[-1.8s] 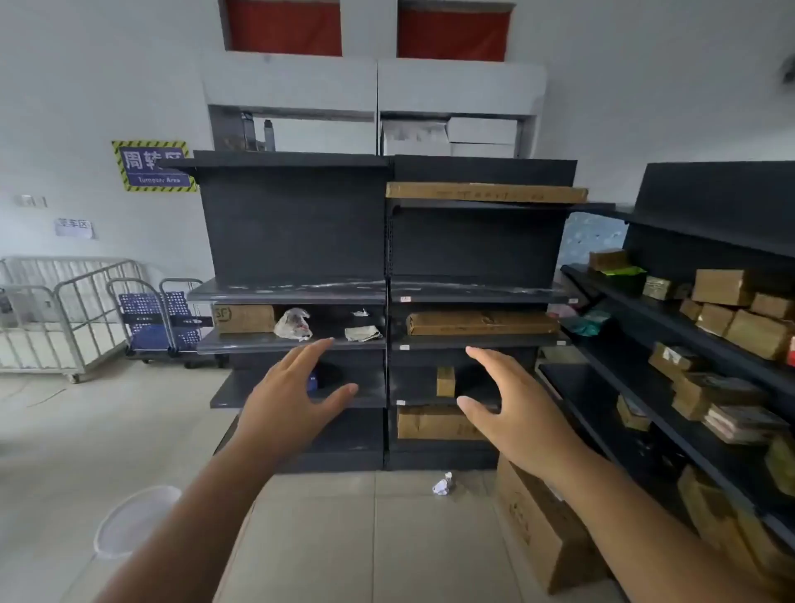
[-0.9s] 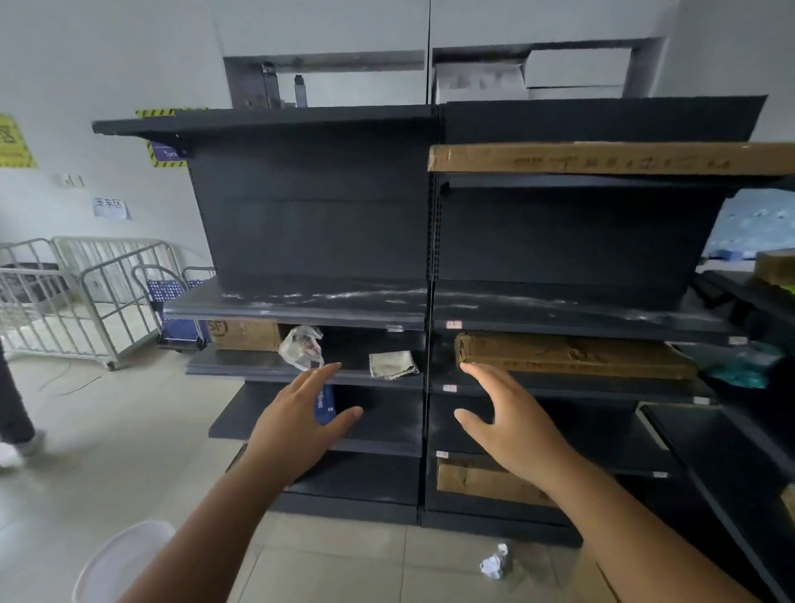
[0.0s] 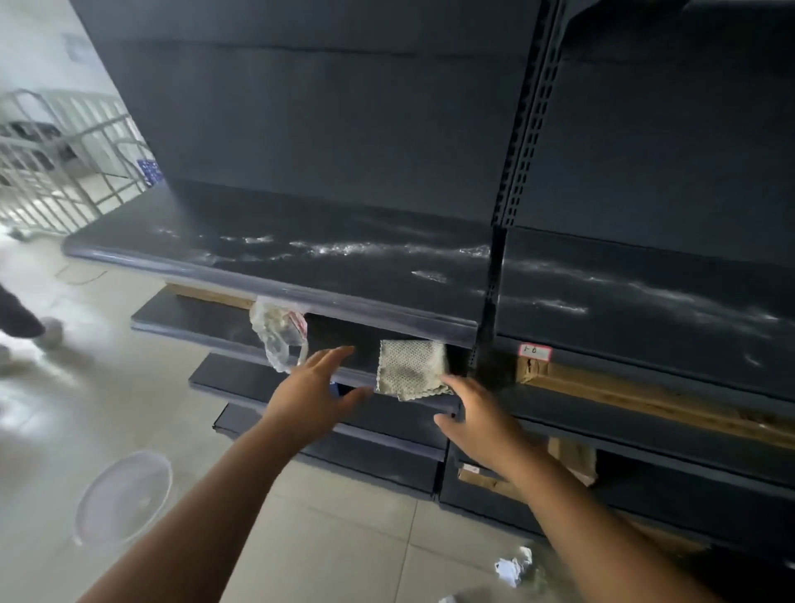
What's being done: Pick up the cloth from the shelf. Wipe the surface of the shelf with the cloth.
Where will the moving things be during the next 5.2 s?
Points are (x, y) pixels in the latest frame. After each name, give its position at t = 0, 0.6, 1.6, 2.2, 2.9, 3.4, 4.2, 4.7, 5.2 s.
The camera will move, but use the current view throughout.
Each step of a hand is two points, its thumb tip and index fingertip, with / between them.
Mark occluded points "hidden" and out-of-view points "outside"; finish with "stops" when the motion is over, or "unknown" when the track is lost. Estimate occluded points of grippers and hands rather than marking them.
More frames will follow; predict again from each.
beige woven cloth: (411, 369) (407, 368) outside outside outside outside outside outside outside
left hand: (371, 387)/(351, 343) (365, 377)/(355, 347) (678, 401)/(689, 360) outside outside outside (692, 367)/(665, 350) (657, 366)/(652, 346) (552, 336)/(528, 333)
right hand: (435, 412)/(441, 371) (429, 390)/(412, 369) outside outside outside outside outside (775, 344)/(788, 340) outside

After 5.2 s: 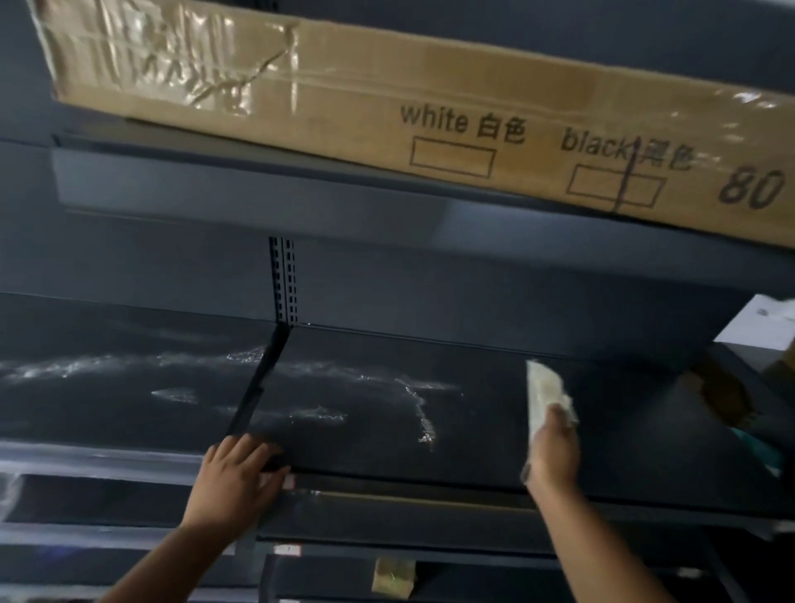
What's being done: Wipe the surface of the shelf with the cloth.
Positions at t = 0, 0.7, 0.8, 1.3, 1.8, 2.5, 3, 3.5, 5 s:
beige woven cloth: (547, 404) (382, 362) (407, 349) (534, 410) (281, 389) (476, 411) (557, 385) (330, 366) (241, 315)
left hand: (286, 464)/(274, 457) (287, 458)/(278, 454) (287, 459)/(278, 453) (283, 466)/(275, 455) (216, 484)/(230, 461) (140, 449)/(151, 443) (152, 444)/(147, 440) (150, 466)/(147, 446) outside/(11, 433)
right hand: (552, 407)/(545, 414) (380, 356)/(375, 364) (424, 338)/(414, 342) (509, 408)/(515, 423) (282, 384)/(286, 386) (470, 395)/(488, 408) (553, 412)/(563, 415) (327, 367)/(330, 366) (254, 314)/(265, 304)

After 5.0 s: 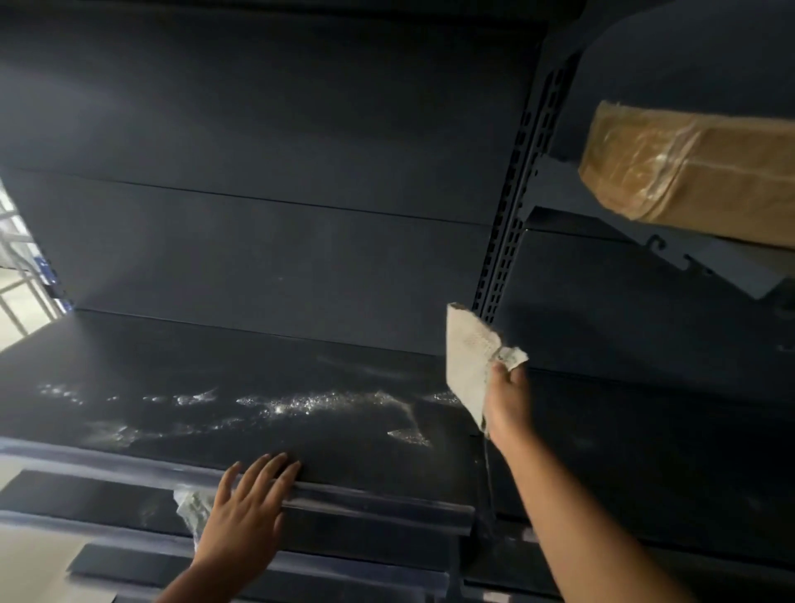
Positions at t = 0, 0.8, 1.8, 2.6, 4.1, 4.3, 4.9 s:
beige woven cloth: (476, 362) (398, 389) (434, 387) (418, 380) (392, 372) (432, 380) (226, 342)
left hand: (280, 521)/(293, 470) (274, 534)/(291, 472) (281, 515)/(293, 464) (276, 537)/(292, 472) (180, 553)/(229, 481) (204, 542)/(232, 486) (146, 483)/(213, 489)
right hand: (495, 362)/(496, 351) (400, 387)/(399, 384) (441, 390)/(438, 388) (417, 383)/(419, 377) (394, 374)/(397, 353) (431, 396)/(439, 398) (226, 346)/(235, 347)

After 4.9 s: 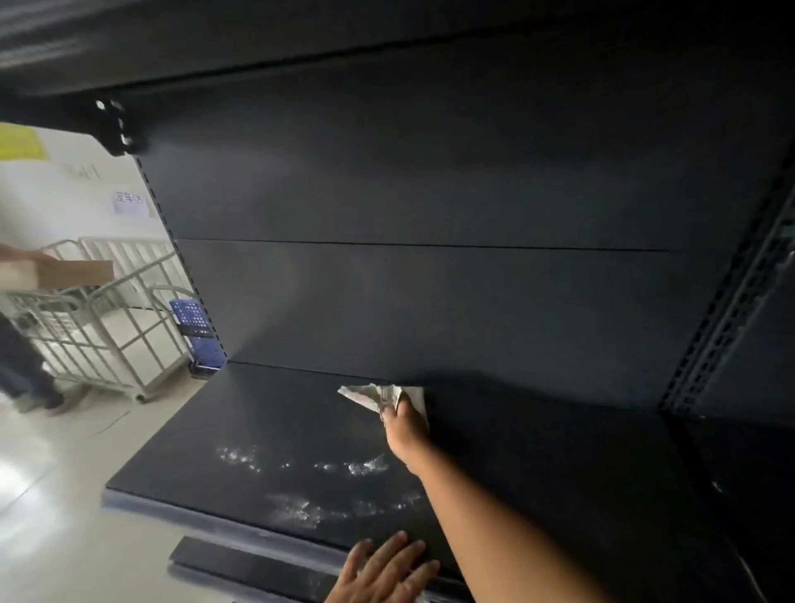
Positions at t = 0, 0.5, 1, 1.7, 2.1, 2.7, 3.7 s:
beige woven cloth: (388, 400) (599, 448) (386, 483) (473, 461) (281, 463) (431, 402) (384, 435)
left hand: (339, 574)/(411, 588) outside/(428, 581) outside/(333, 556) (220, 506)/(225, 495) (217, 503)/(220, 499) (180, 486)/(180, 479) (157, 476)/(164, 467)
right hand: (391, 407)/(394, 405) (611, 470)/(608, 470) (372, 489)/(385, 476) (469, 481)/(485, 474) (275, 476)/(288, 449) (457, 399)/(468, 401) (385, 453)/(392, 427)

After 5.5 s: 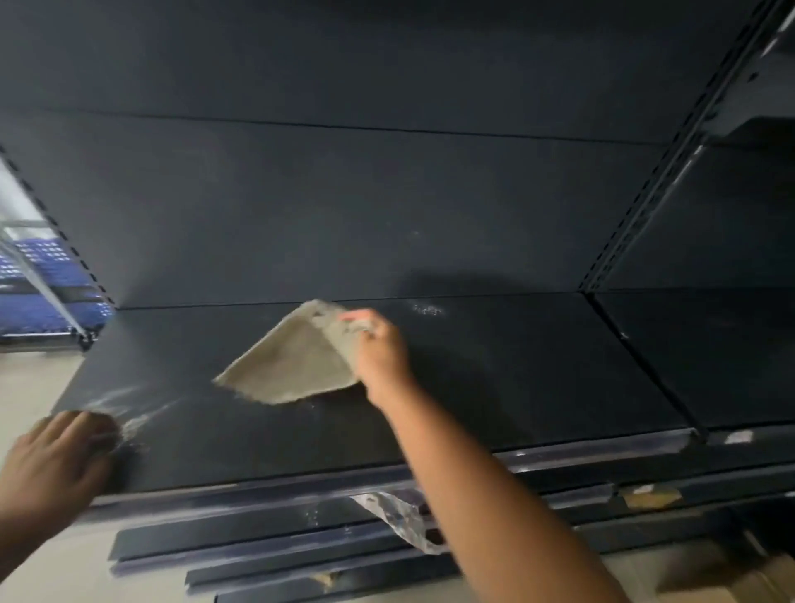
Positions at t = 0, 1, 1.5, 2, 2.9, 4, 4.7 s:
beige woven cloth: (298, 354) (344, 315) (364, 333) (171, 331) (39, 407) (213, 340) (165, 353)
left hand: (103, 458)/(103, 447) (286, 418)/(283, 415) (231, 423)/(227, 415) (59, 441)/(62, 429) outside outside outside
right hand: (356, 336)/(339, 325) (371, 328)/(346, 308) (362, 353)/(354, 328) (194, 345)/(177, 322) (66, 410)/(53, 380) (211, 354)/(225, 332) (193, 366)/(178, 339)

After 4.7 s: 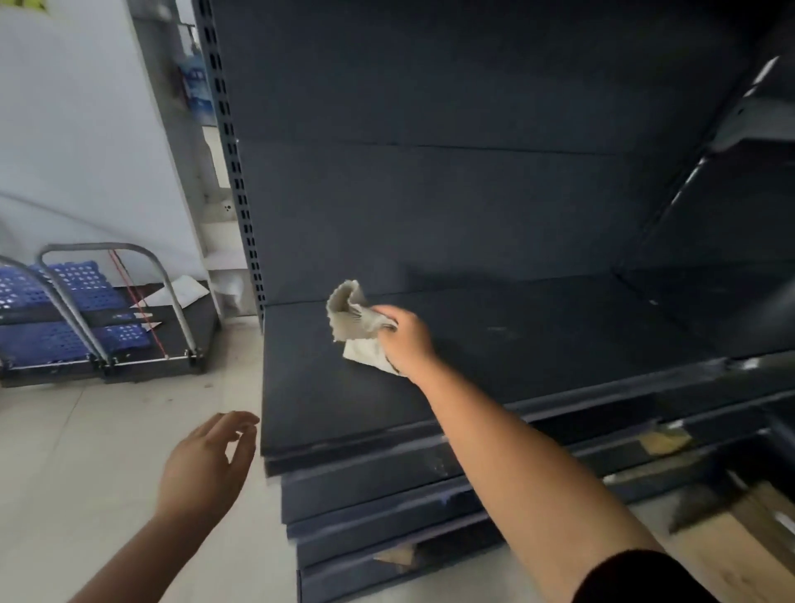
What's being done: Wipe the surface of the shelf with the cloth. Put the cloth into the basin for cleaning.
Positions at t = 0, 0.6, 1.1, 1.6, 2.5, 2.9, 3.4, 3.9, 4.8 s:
beige woven cloth: (359, 327) (465, 316) (240, 353) (588, 300) (202, 391) (282, 316) (468, 372) (214, 412) outside
left hand: (247, 436)/(255, 425) (319, 412)/(316, 415) (283, 411)/(284, 418) (359, 383)/(358, 383) (233, 424)/(237, 427) (191, 434)/(200, 436) (256, 408)/(263, 410) (174, 442)/(180, 436) outside
right hand: (385, 334)/(366, 316) (480, 329)/(472, 308) (264, 364)/(238, 351) (581, 319)/(585, 305) (226, 394)/(199, 387) (300, 327)/(277, 311) (479, 378)/(462, 362) (236, 417)/(199, 405) outside

